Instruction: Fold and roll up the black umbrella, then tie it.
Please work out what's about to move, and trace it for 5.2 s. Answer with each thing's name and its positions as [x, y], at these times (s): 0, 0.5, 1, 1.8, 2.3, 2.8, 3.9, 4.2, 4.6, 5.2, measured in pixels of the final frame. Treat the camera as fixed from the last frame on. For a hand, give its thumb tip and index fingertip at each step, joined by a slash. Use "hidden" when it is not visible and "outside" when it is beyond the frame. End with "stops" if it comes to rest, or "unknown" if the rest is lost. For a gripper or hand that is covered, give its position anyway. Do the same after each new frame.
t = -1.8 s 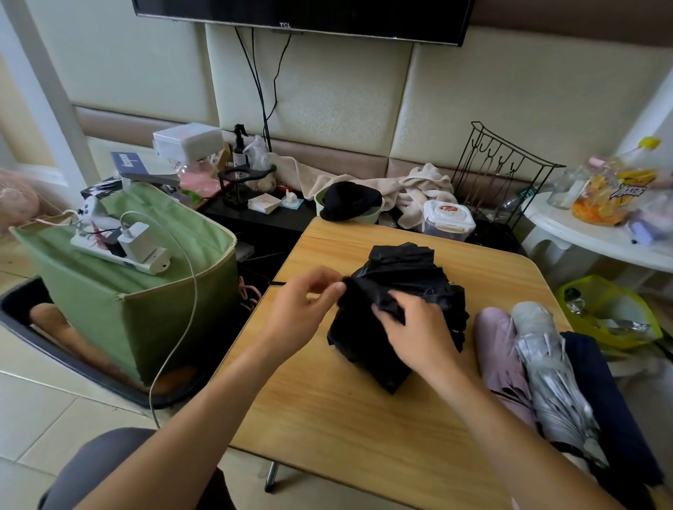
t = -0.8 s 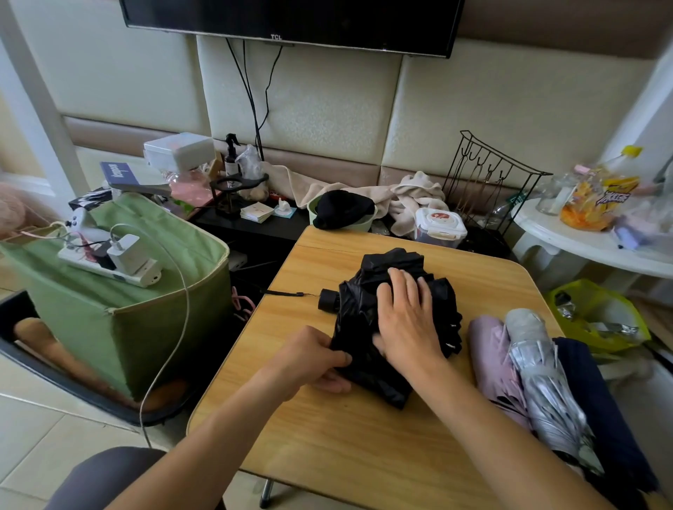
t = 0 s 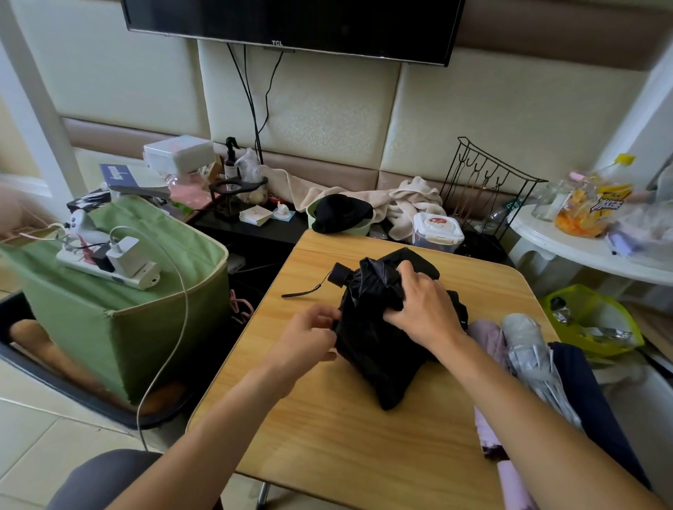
black folding umbrella: [391, 319] [392, 320] [385, 324] [383, 332] [382, 334] [381, 337] [380, 342] stops
left hand: [332, 340]/[344, 319] [342, 339]/[345, 339] [338, 351]/[332, 353] [336, 366]/[331, 354] [292, 324]/[306, 335] [329, 370]/[352, 340] [326, 415]/[342, 344] [326, 416]/[343, 342] [335, 403]/[343, 339] [336, 361]/[327, 348]
right hand: [377, 307]/[399, 278] [379, 304]/[399, 272] [373, 312]/[390, 276] [374, 301]/[380, 301] [341, 427]/[340, 389] [334, 406]/[360, 360] [399, 305]/[404, 306] [402, 286]/[405, 300] [372, 375]/[359, 356] [370, 336]/[362, 342]

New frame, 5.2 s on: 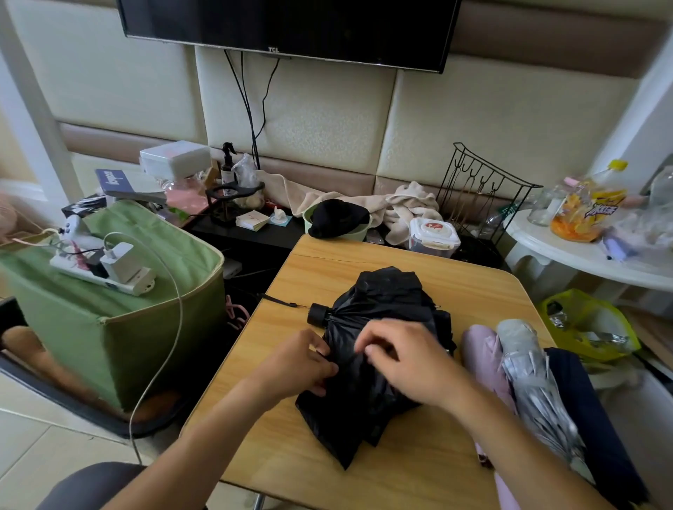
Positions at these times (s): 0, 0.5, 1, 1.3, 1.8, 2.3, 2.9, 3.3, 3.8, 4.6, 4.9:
left hand: [331, 368]/[322, 354] [355, 337]/[345, 341] [336, 340]/[347, 333] [322, 317]/[340, 314] [296, 327]/[325, 310] [296, 339]/[314, 344] [332, 354]/[330, 349] [314, 337]/[322, 335] [334, 334]/[336, 337] [332, 351]/[333, 334] [311, 332]/[343, 317]
right hand: [365, 343]/[357, 348] [392, 304]/[393, 314] [370, 313]/[372, 335] [400, 289]/[405, 321] [355, 331]/[383, 354] [340, 339]/[337, 337] [366, 327]/[341, 337] [376, 317]/[338, 334] [339, 343]/[340, 340] [383, 315]/[347, 324] [381, 312]/[348, 323]

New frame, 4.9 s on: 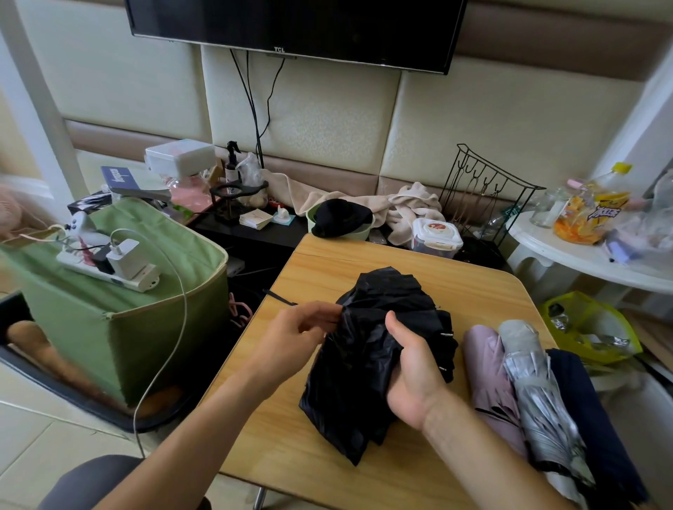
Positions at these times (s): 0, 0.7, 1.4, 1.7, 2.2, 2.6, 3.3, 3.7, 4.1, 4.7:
black folding umbrella: [375, 352] [377, 353] [378, 356] [378, 356] [379, 357] [377, 358] [373, 357] [376, 335] [377, 325] [379, 330]
left hand: [315, 329]/[346, 315] [325, 334]/[323, 345] [317, 365]/[315, 375] [330, 364]/[323, 368] [319, 374]/[308, 382] [307, 388]/[297, 398] [317, 391]/[309, 398] [340, 362]/[334, 379] [320, 344]/[313, 357] [327, 354]/[317, 366]
right hand: [385, 311]/[351, 321] [371, 335]/[349, 340] [370, 409]/[384, 433] [380, 440]/[380, 426] [372, 435]/[390, 445] [402, 371]/[411, 407] [375, 370]/[379, 303] [382, 338]/[384, 293] [418, 311]/[433, 317] [377, 406]/[390, 415]

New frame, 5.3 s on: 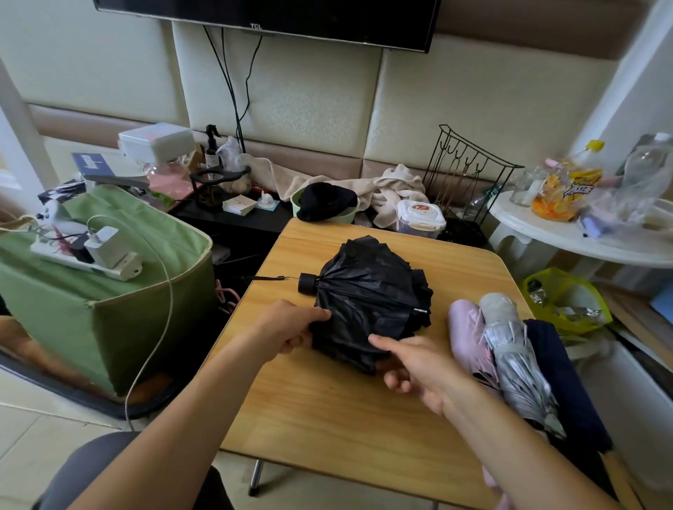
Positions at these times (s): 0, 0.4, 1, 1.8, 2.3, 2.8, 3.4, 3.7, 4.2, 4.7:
left hand: [328, 313]/[311, 329] [331, 325]/[351, 309] [345, 372]/[349, 313] [343, 375]/[343, 310] [342, 380]/[344, 310] [342, 381]/[339, 310] [348, 352]/[359, 346] [341, 363]/[360, 349] [305, 293]/[312, 299] [328, 311]/[321, 303]
right hand: [367, 341]/[375, 355] [376, 322]/[392, 348] [350, 373]/[377, 326] [350, 364]/[366, 322] [341, 336]/[344, 307] [352, 367]/[359, 325] [378, 255]/[397, 252] [380, 265]/[396, 243] [347, 344]/[357, 335] [365, 349]/[357, 347]

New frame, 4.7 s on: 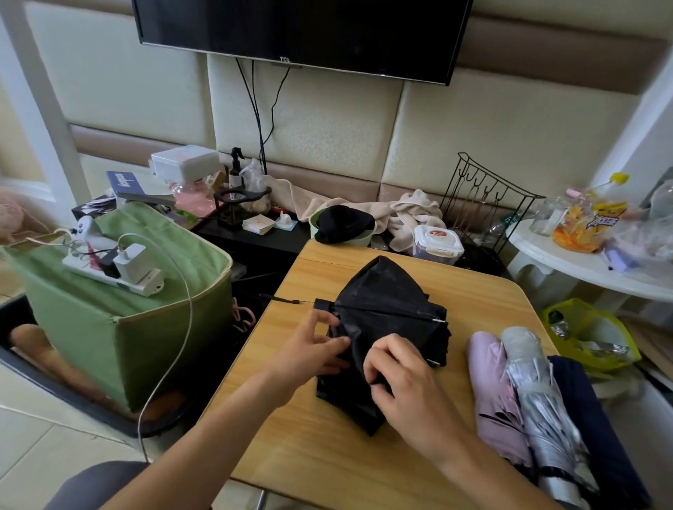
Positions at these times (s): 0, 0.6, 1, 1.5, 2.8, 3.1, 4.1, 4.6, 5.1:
left hand: [346, 337]/[339, 329] [352, 313]/[359, 341] [349, 315]/[341, 334] [347, 334]/[358, 330] [327, 343]/[323, 342] [338, 371]/[352, 337] [330, 387]/[342, 337] [359, 392]/[360, 347] [363, 403]/[360, 344]
right hand: [383, 380]/[375, 378] [388, 367]/[373, 370] [395, 348]/[395, 384] [358, 364]/[400, 311] [366, 426]/[370, 423] [357, 434]/[370, 432] [344, 408]/[369, 347] [342, 407]/[366, 346] [405, 269]/[425, 253]

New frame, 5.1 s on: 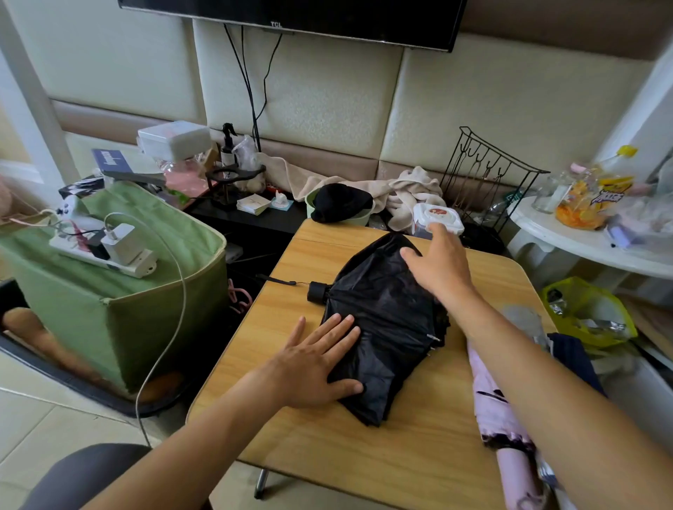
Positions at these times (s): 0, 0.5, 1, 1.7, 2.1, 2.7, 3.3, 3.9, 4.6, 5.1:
black folding umbrella: [379, 318] [379, 325] [382, 325] [383, 327] [380, 329] stops
left hand: [361, 382]/[357, 324] [350, 336]/[348, 320] [355, 322]/[365, 317] [353, 328]/[335, 315] [335, 325]/[330, 340] [354, 340]/[359, 318] [363, 371]/[365, 318] [357, 406]/[349, 321] stops
right hand: [404, 247]/[424, 230] [359, 349]/[377, 321] [356, 345]/[351, 355] [369, 344]/[366, 348] [377, 346]/[376, 368] [366, 391]/[390, 413] [355, 345]/[365, 308] [353, 357]/[373, 318] [398, 290]/[396, 292] [396, 294]/[390, 310]

